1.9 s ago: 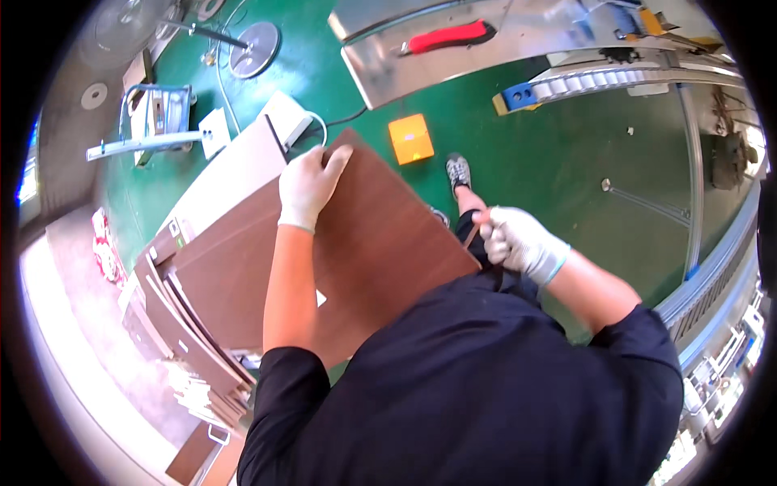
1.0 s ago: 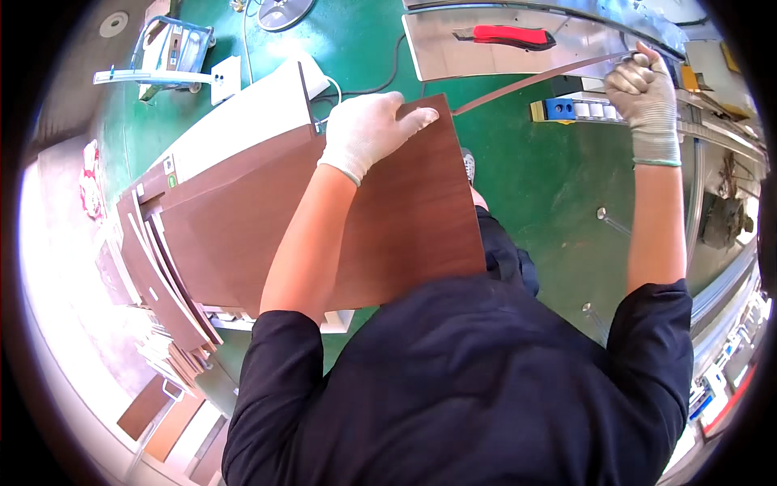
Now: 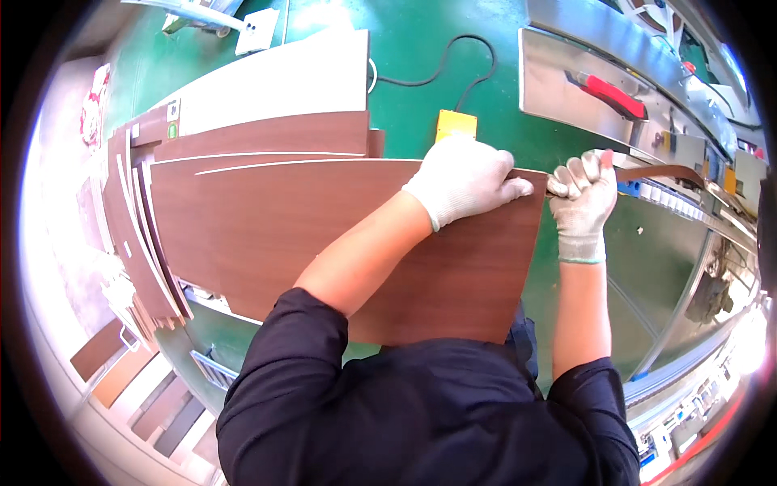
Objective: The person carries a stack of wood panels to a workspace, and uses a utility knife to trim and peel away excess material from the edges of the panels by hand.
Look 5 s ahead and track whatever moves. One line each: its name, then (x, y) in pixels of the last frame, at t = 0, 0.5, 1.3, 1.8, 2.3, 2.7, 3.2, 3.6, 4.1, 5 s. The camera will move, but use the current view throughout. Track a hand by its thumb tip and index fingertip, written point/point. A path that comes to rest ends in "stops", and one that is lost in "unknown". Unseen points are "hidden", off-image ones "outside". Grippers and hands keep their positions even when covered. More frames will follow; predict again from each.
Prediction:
red utility knife: (611, 96) (611, 96) (591, 85) (528, 232) (553, 211) (624, 228) (664, 223) (647, 255) hidden hidden
brown wood panel: (346, 249) (362, 292) (324, 225) (312, 252) (335, 231) (521, 266) (671, 267) (727, 248) (745, 238) (737, 225)
brown edge banding strip: (649, 173) (607, 266) (599, 258) stops
left hand: (524, 190)/(488, 181) (506, 165)/(469, 159) (238, 236)/(211, 231) (215, 268)/(217, 274) (224, 260)/(227, 267) (277, 234)/(265, 228) (332, 199)/(312, 177) (439, 169)/(433, 157) (574, 186)/(552, 184) (610, 235)/(599, 227)
right hand: (611, 151)/(595, 186) (625, 300)/(622, 298) (595, 102)/(609, 79) (507, 253)/(515, 241) (526, 231)/(537, 205) (604, 235)/(606, 220) (652, 226)/(651, 217) (660, 248)/(658, 245) (670, 242)/(669, 222) (670, 234)/(666, 215)

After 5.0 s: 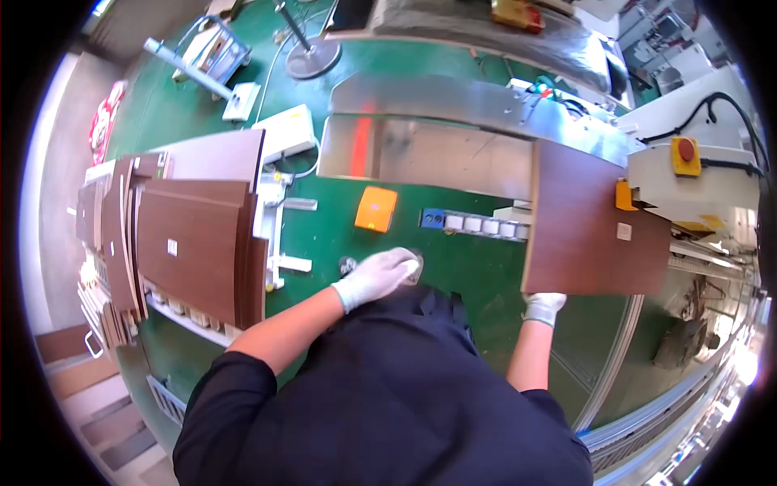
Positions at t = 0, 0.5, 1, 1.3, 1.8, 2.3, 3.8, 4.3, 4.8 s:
red utility knife: hidden (517, 288) (298, 262) (312, 274) (301, 285) (303, 288) (300, 294) (301, 294) (336, 276)
brown wood panel: (597, 225) (598, 289) (598, 289) (598, 289) hidden hidden hidden hidden hidden
brown wood panel: (185, 248) (197, 246) (210, 239) (217, 238) (242, 240) (235, 221) (256, 238) hidden hidden
left hand: (413, 265)/(412, 261) (239, 297)/(223, 276) (256, 283)/(233, 260) (269, 285)/(266, 259) (252, 170)/(249, 151) (242, 145)/(243, 129) (240, 137)/(240, 129) unknown
right hand: (563, 273)/(556, 256) (532, 278)/(523, 279) (289, 273)/(297, 263) (297, 274)/(307, 261) (286, 293)/(299, 278) (297, 296)/(308, 281) (291, 298)/(309, 284) (292, 298)/(311, 284) (326, 285)/(340, 272)

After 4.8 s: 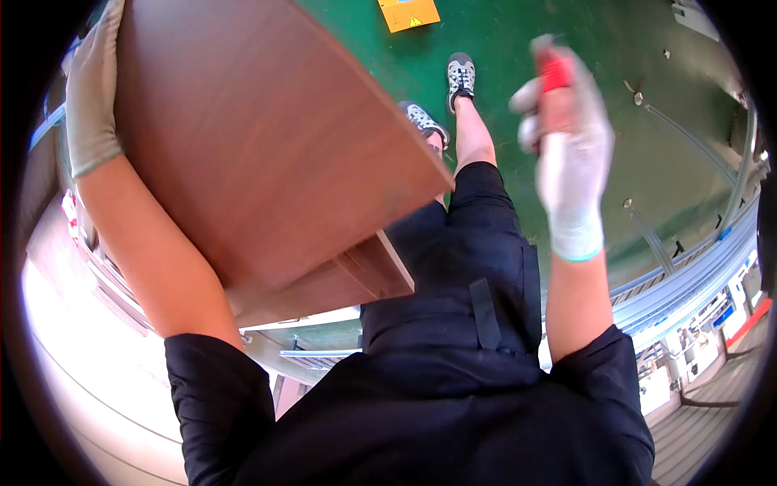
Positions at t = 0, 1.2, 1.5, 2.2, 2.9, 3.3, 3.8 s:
red utility knife: (554, 70) (462, 216) (467, 211) (471, 200) (457, 187) (459, 184) (506, 244)
brown wood panel: hidden (240, 158) (250, 156) (246, 143) (244, 154) (248, 141) (272, 133)
right hand: (554, 103)/(538, 59) (479, 250)/(466, 187) (471, 242)/(459, 185) (491, 238)/(476, 174) (476, 201)/(479, 144) (462, 197)/(454, 147) (506, 286)/(512, 230)

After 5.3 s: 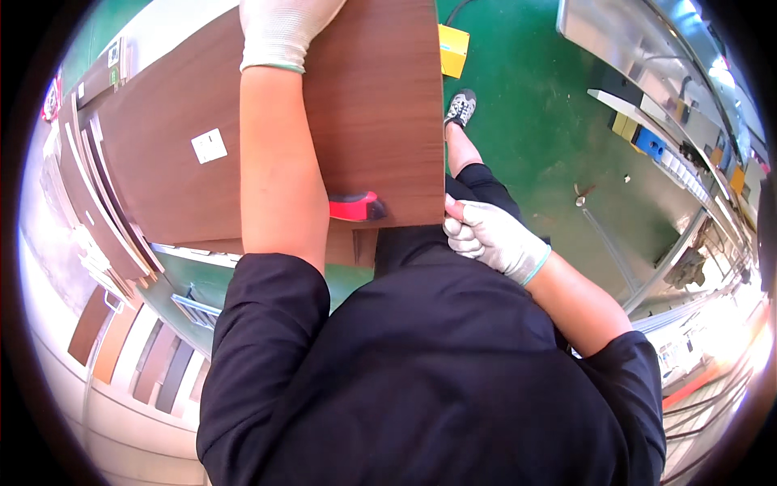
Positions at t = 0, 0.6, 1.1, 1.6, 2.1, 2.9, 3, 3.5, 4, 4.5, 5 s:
brown wood panel: (310, 134) (274, 132) (275, 138) (233, 144) (246, 154) (290, 130) (289, 149) (319, 152) (326, 168) (335, 150) (304, 143)
brown edge banding strip: hidden hidden hidden hidden hidden hidden hidden hidden (381, 275) (397, 260) (524, 161)
left hand: outside outside outside outside/(347, 0) (364, 12)/(349, 1) (363, 32)/(340, 17) (364, 59)/(354, 32) (365, 88)/(369, 54) (350, 82)/(352, 45) (347, 76)/(348, 36) (360, 74)/(346, 36)
right hand: (446, 199)/(452, 227) (437, 220)/(440, 242) (453, 215)/(460, 229) (437, 204)/(440, 225) (439, 224)/(436, 247) (436, 244)/(444, 262) (491, 225)/(489, 243) (387, 271)/(391, 290) (378, 272)/(379, 299) (410, 259)/(416, 284) (626, 181)/(619, 225)

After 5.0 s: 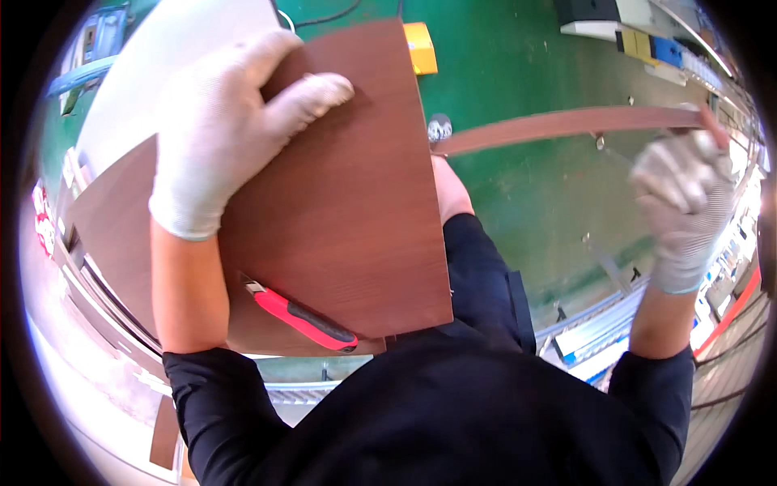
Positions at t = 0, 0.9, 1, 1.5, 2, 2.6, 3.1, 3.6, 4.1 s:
red utility knife: (302, 317) (302, 317) (302, 317) (302, 317) (311, 268) (504, 197) (581, 178) (700, 141) (698, 142)
brown wood panel: (297, 207) (250, 244) (226, 272) (209, 274) (201, 269) (219, 252) (304, 286) (547, 80) (631, 21)
left hand: (329, 89)/(291, 52) (201, 92)/(203, 57) (166, 169)/(149, 143) (280, 298)/(233, 296) (254, 302)/(214, 293) (185, 309)/(179, 317) (240, 352)/(236, 334) (215, 301)/(244, 278) (432, 55)/(424, 56)
right hand: (693, 103)/(707, 161) (612, 201)/(609, 205) (597, 176)/(595, 171) (389, 283)/(386, 245) (374, 258)/(325, 216) (490, 220)/(487, 171) (560, 213)/(557, 162) (683, 152)/(679, 123) (692, 128)/(691, 123)

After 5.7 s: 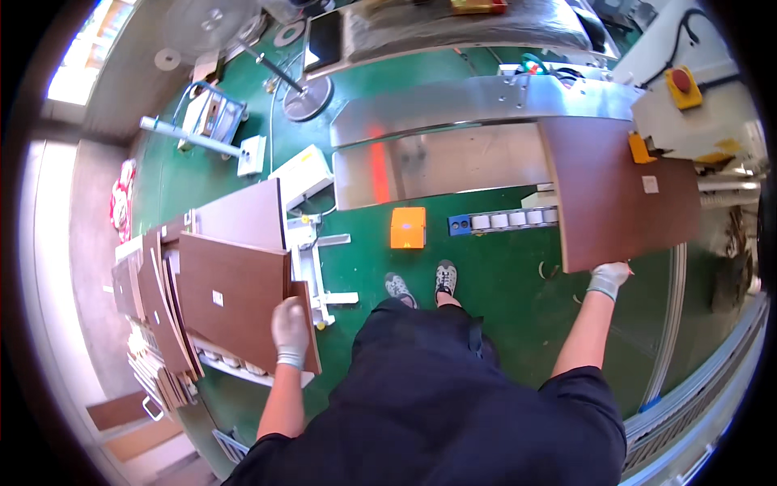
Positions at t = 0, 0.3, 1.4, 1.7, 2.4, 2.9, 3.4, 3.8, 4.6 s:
red utility knife: hidden hidden (298, 336) (325, 335) (358, 345) (363, 320) (372, 328) (372, 349) (373, 344)
brown wood panel: (622, 192) (641, 175) hidden hidden hidden hidden hidden hidden hidden
brown wood panel: (231, 298) (234, 309) (221, 339) (231, 349) (243, 333) (281, 309) (269, 285) (301, 294) hidden
left hand: (299, 308)/(296, 301) (271, 346)/(256, 351) (273, 362)/(287, 368) (303, 383)/(320, 389) (279, 314)/(260, 294) (243, 232)/(235, 219) (238, 213)/(234, 204) (244, 215)/(241, 200) unknown
right hand: (624, 249)/(619, 232) (625, 264)/(622, 254) (289, 336)/(290, 326) (319, 338)/(321, 331) (349, 354)/(351, 345) (355, 322)/(352, 316) (376, 324)/(364, 316) (364, 354)/(373, 338) (363, 346)/(378, 330)

